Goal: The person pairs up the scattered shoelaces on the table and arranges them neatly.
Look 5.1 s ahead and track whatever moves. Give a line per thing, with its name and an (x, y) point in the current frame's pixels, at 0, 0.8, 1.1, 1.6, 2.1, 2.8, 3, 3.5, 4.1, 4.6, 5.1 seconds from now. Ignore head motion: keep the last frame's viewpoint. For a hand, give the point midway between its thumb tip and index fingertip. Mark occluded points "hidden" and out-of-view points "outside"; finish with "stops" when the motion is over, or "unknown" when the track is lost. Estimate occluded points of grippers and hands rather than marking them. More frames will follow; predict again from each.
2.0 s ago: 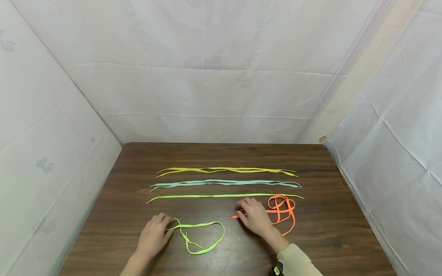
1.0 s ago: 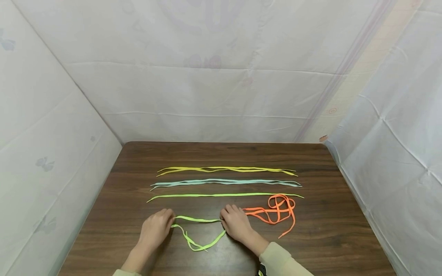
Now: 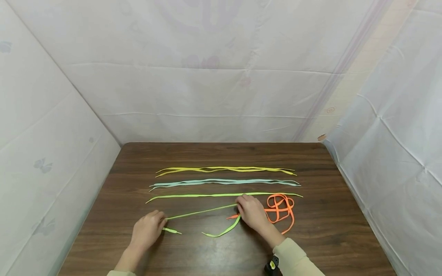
neon green shoelace: (207, 211) (207, 206) (207, 203) (206, 198) (209, 196) (218, 193) (219, 191) stops
left hand: (159, 222) (143, 220) (136, 217) (122, 214) (120, 210) (129, 199) (132, 196) (138, 193) (139, 196) (140, 196) (147, 194)
right hand: (231, 205) (248, 198) (255, 194) (268, 186) (282, 185) (292, 187) (293, 187) (294, 189) (293, 191) stops

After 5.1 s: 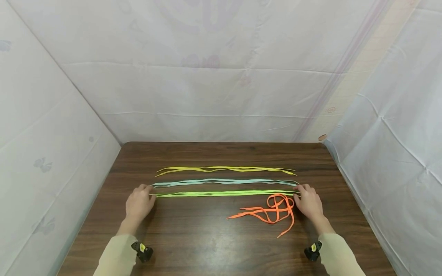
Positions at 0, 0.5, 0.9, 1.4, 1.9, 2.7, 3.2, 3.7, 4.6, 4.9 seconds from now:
orange shoelace: (277, 202) (277, 202) (277, 202) (277, 202) (277, 202) (278, 197) (277, 198) (266, 209) (259, 205) (252, 204)
left hand: (147, 193) (177, 194) (200, 195) (226, 202) (240, 206) (242, 206) (236, 206) (219, 205) (189, 203) (179, 203)
right hand: (290, 193) (287, 197) (286, 200) (282, 202) (272, 208) (258, 212) (258, 214) (263, 213) (277, 210) (281, 209)

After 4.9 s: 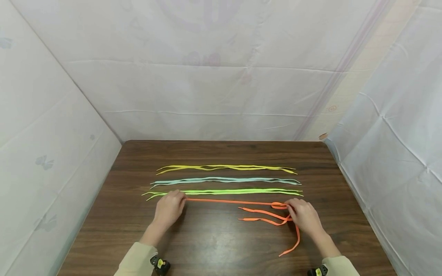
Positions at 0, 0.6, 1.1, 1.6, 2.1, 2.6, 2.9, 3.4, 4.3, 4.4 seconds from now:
orange shoelace: (252, 202) (238, 204) (229, 204) (223, 203) stops
left hand: (180, 201) (159, 203) (146, 203) (135, 204) (134, 201) (137, 204) (137, 206) (140, 206) (149, 201) (153, 201)
right hand: (281, 207) (287, 208) (291, 208) (297, 206) stops

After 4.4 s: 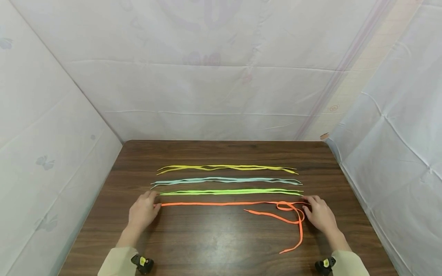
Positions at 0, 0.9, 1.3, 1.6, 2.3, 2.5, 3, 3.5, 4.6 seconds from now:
orange shoelace: (288, 209) (288, 209) (288, 209) (288, 209) (288, 209) (288, 209) (288, 209) (288, 209) (274, 212)
left hand: (153, 201) (202, 204) (225, 205) (239, 209) (251, 214) (250, 213) (247, 214) (248, 211) (224, 211)
right hand: (299, 203) (299, 210) (298, 214) (297, 218) (296, 222) (296, 224) (297, 232) (296, 234) (301, 218)

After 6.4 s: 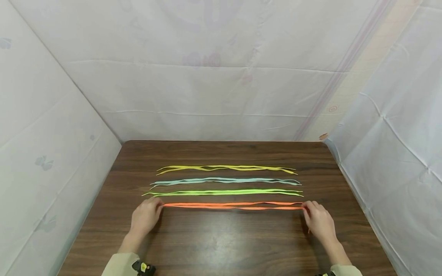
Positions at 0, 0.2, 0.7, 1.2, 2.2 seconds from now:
left hand: (156, 208) (152, 208) (145, 208) (142, 209) (139, 210)

